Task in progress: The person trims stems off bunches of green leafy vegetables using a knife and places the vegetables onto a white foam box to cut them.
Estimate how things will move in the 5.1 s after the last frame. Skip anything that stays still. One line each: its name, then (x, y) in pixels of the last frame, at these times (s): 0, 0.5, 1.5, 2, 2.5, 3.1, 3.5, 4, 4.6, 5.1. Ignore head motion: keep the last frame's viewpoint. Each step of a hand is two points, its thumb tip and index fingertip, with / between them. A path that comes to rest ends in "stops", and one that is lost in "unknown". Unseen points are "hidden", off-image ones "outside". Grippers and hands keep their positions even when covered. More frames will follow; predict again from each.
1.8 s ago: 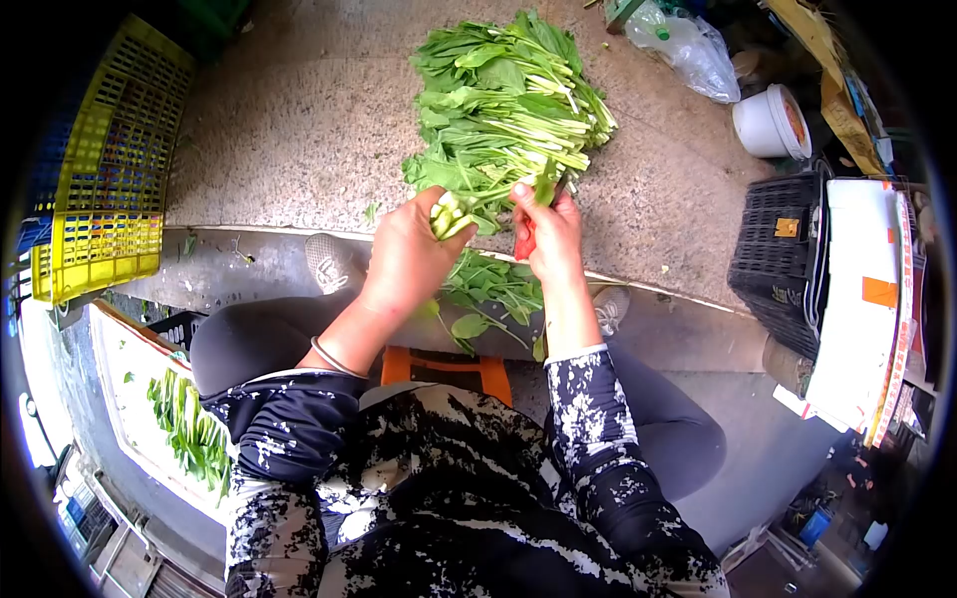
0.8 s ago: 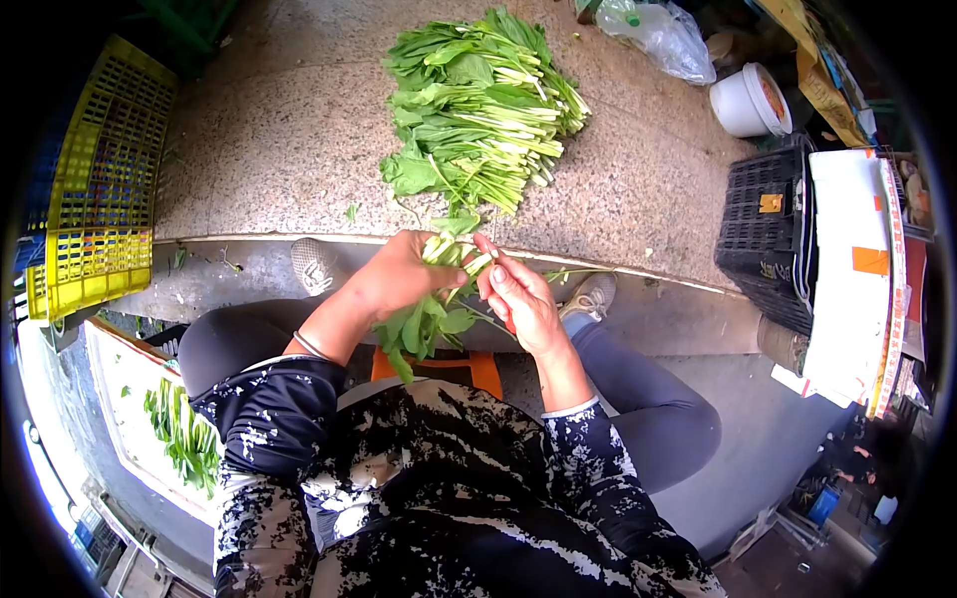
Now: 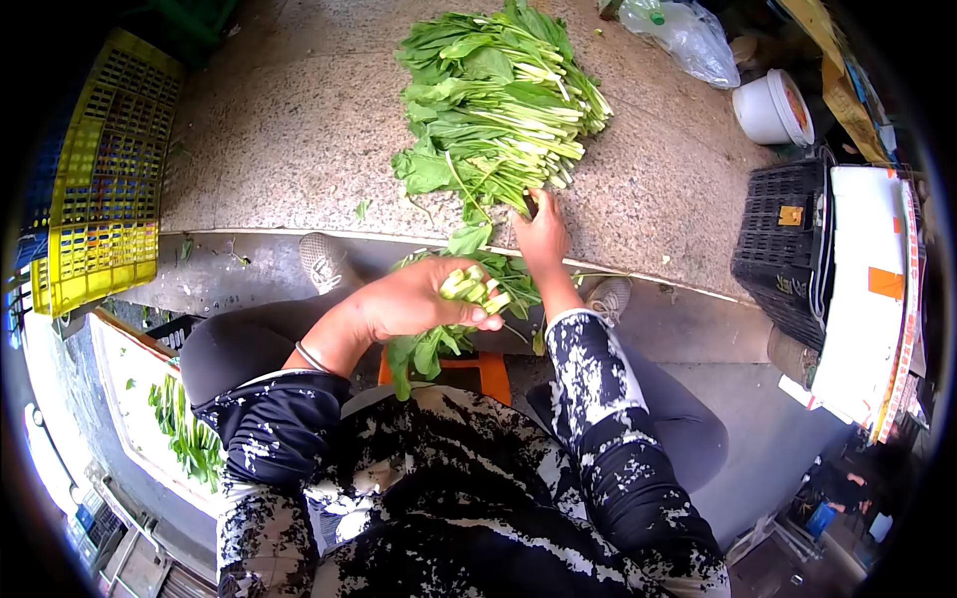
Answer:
small red-handled knife: (531, 206) (530, 205) (552, 180) (590, 181) (615, 257) (575, 298) (576, 303) (578, 320) (581, 320) (564, 311)
bunch of leafy greens: (449, 306) (453, 305) (464, 310) (448, 252) (481, 272) (491, 285) (486, 310) (483, 323) (474, 338) (482, 315)
leafy green stalk: hidden (469, 174) (467, 137) (462, 177) (512, 258) hidden hidden hidden hidden hidden
left hand: (487, 315)/(498, 296) (487, 327)/(496, 306) (490, 349)/(489, 319) (476, 266)/(468, 226) (530, 281)/(509, 240) (510, 306)/(509, 260) (504, 326)/(511, 273) (496, 333)/(518, 280) (489, 355)/(532, 311) (514, 314)/(523, 276)
right hand: (514, 208)/(534, 193) (516, 210)/(530, 195) (538, 144)/(539, 132) (549, 178)/(550, 154) (554, 258)/(557, 221) (561, 309)/(555, 246) (568, 319)/(553, 273) (574, 345)/(571, 278) (584, 337)/(572, 295) (562, 326)/(561, 273)

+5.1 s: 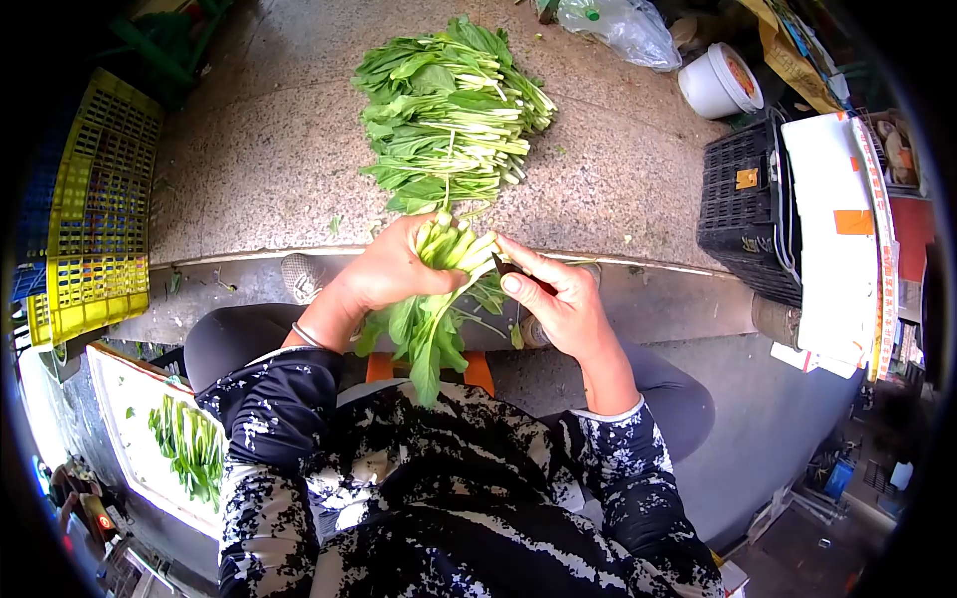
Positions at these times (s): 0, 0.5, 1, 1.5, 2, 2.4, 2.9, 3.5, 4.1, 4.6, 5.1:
small red-handled knife: (505, 271) (526, 237) (502, 254) (536, 244) (576, 242) (498, 214) (499, 215) (536, 241) (503, 202) (520, 223) (534, 241)
bunch of leafy greens: (437, 287) (440, 279) (436, 280) (434, 275) (407, 232) (433, 282) (424, 282) (387, 285) (388, 270) (398, 280) (399, 283)
leafy green stalk: hidden hidden hidden hidden hidden hidden hidden hidden (448, 200) (457, 210) (467, 215)
left hand: (464, 282)/(469, 249) (467, 274)/(464, 240) (465, 279)/(462, 251) (473, 278)/(470, 247) (427, 237)/(415, 205) (470, 279)/(477, 229) (445, 254)/(458, 216) (420, 288)/(410, 254) (398, 289)/(400, 257) (406, 298)/(412, 264) (408, 305)/(414, 271)
right hand: (505, 283)/(500, 239) (521, 244)/(532, 215) (497, 262)/(492, 236) (493, 244)/(491, 234) (539, 253)/(539, 245) (450, 244)/(463, 242) (455, 228)/(456, 222) (512, 246)/(521, 244) (486, 212)/(497, 206) (502, 212)/(500, 214) (518, 222)/(522, 224)

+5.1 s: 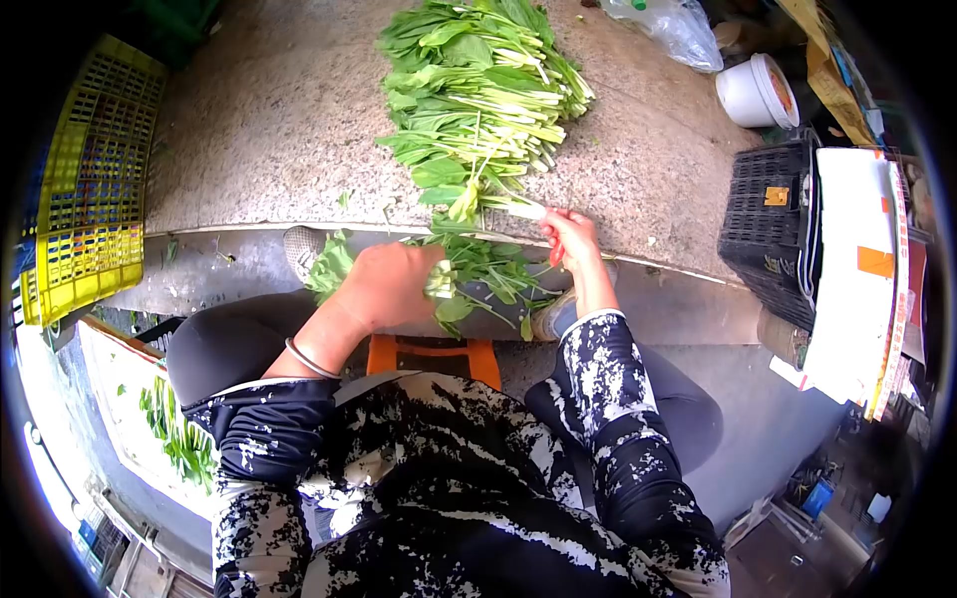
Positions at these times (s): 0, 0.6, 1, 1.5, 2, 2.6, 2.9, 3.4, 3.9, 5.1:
small red-handled knife: (559, 236) (590, 221) (577, 238) (526, 242) (532, 268) (543, 259) (556, 252) (530, 270) (524, 270) (492, 194)
bunch of leafy greens: (416, 277) (435, 246) (460, 269) (458, 254) (453, 257) (454, 260) (454, 259) (455, 271) (453, 273) (428, 267)
leafy green stalk: (490, 200) (499, 213) (501, 247) (502, 227) (500, 239) hidden hidden hidden hidden hidden
left hand: (424, 302)/(433, 263) (450, 267)/(446, 228) (494, 272)/(493, 243) (479, 251)/(471, 222) (476, 260)/(471, 230) (476, 261)/(473, 235) (476, 265)/(474, 234) (479, 278)/(474, 252) (477, 279)/(472, 253) (463, 278)/(456, 251)
right hand: (545, 214)/(549, 216) (555, 218)/(558, 215) (527, 251)/(524, 241) (524, 246)/(516, 208) (534, 247)/(517, 217) (518, 255)/(527, 245) (518, 250)/(529, 219) (489, 268)/(495, 264) (494, 272)/(494, 263) (499, 153)/(501, 162)

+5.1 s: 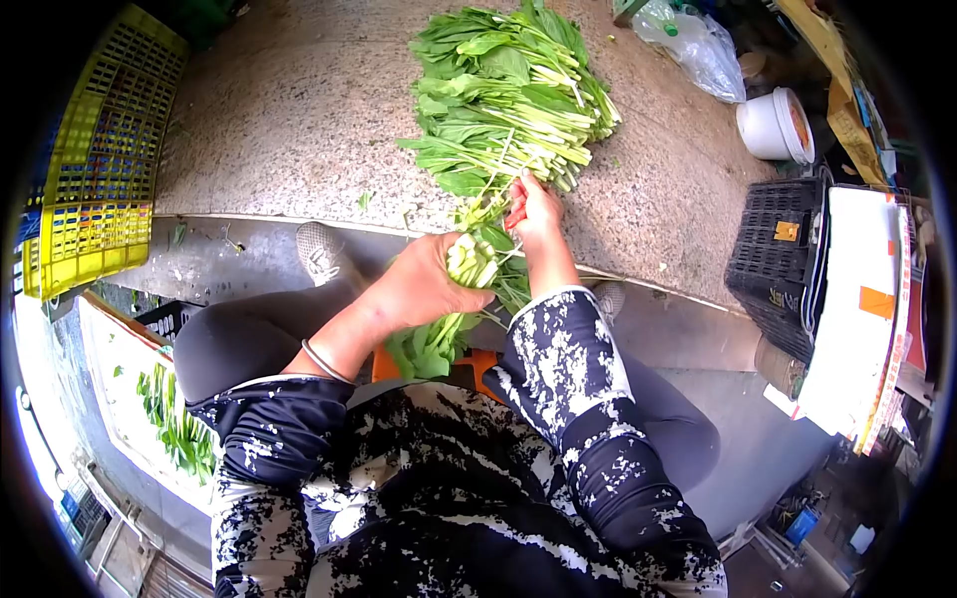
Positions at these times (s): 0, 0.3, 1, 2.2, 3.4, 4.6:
small red-handled knife: (514, 209) (546, 233) (581, 260) (591, 282) (577, 239) (593, 222)
bunch of leafy greens: (456, 284) (457, 281) (491, 291) (457, 282) (465, 294) (475, 286)
leafy green stalk: (471, 172) (479, 192) (531, 253) (518, 278) hidden hidden
leafy green stalk: hidden hidden hidden hidden (506, 204) (465, 191)
left hand: (491, 298)/(485, 270) (476, 303)/(472, 265) (502, 306)/(509, 278) (473, 301)/(484, 260) (482, 318)/(487, 290) (493, 297)/(500, 266)
right hand: (525, 170)/(526, 178) (534, 205)/(538, 207) (566, 247)/(547, 248) (561, 277)/(561, 270) (564, 214)/(568, 214) (546, 226)/(552, 213)

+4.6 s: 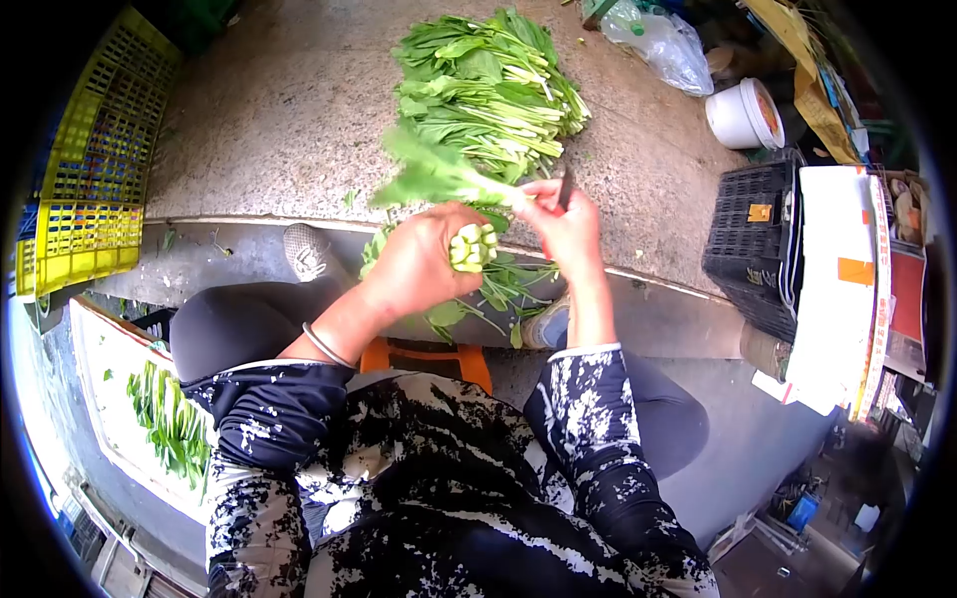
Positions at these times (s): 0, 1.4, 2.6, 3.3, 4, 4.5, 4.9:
small red-handled knife: (564, 199) (545, 238) (549, 223) (549, 201) (511, 252) (496, 230) (523, 260)
bunch of leafy greens: (456, 257) (465, 268) (416, 259) (417, 261) (442, 244) (440, 246) (432, 246)
leafy green stalk: (444, 176) (498, 244) hidden hidden hidden hidden hidden
left hand: (473, 267)/(479, 238) (483, 290)/(487, 267) (422, 216)/(425, 151) (439, 227)/(441, 197) (464, 244)/(453, 208) (462, 246)/(446, 206) (453, 238)/(440, 201)
right hand: (520, 204)/(525, 192) (537, 236)/(536, 216) (530, 223)/(531, 223) (514, 203)/(517, 201) (517, 233)/(494, 213) (495, 240)/(499, 208) (500, 244)/(518, 222)

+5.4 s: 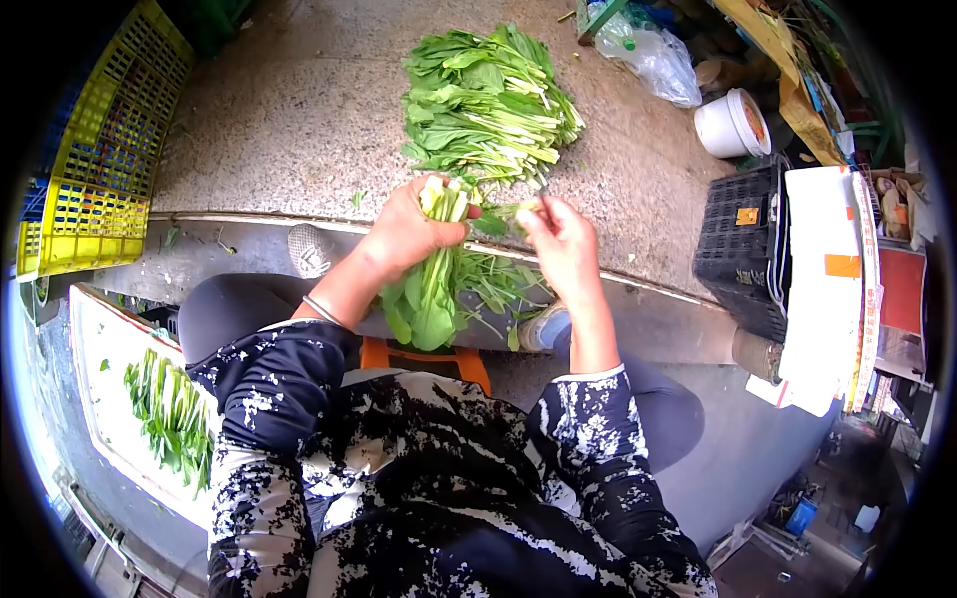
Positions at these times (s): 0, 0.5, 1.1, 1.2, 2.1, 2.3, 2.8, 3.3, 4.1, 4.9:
small red-handled knife: (543, 206) (520, 206) (555, 300) (532, 298) (518, 280) (517, 291) (536, 254) (551, 105) (546, 138) (538, 131)
bunch of leafy greens: (434, 254) (439, 266) (391, 194) (391, 195) (92, 456) (149, 396) (158, 396) stops
left hand: (462, 231)/(467, 200) (465, 233)/(469, 191) (321, 144)/(331, 146) (318, 147)/(328, 149) (103, 413)/(85, 398) (166, 368)/(138, 365) (217, 256)/(199, 191) (458, 244)/(466, 200) stops
right hand: (524, 213)/(525, 208) (472, 211)/(482, 202) (533, 289)/(536, 288) (505, 284)/(508, 290) (504, 272)/(503, 261) (505, 290)/(507, 283) (536, 216)/(532, 227) (560, 111)/(574, 107) (533, 131)/(534, 139) (539, 136)/(546, 110)

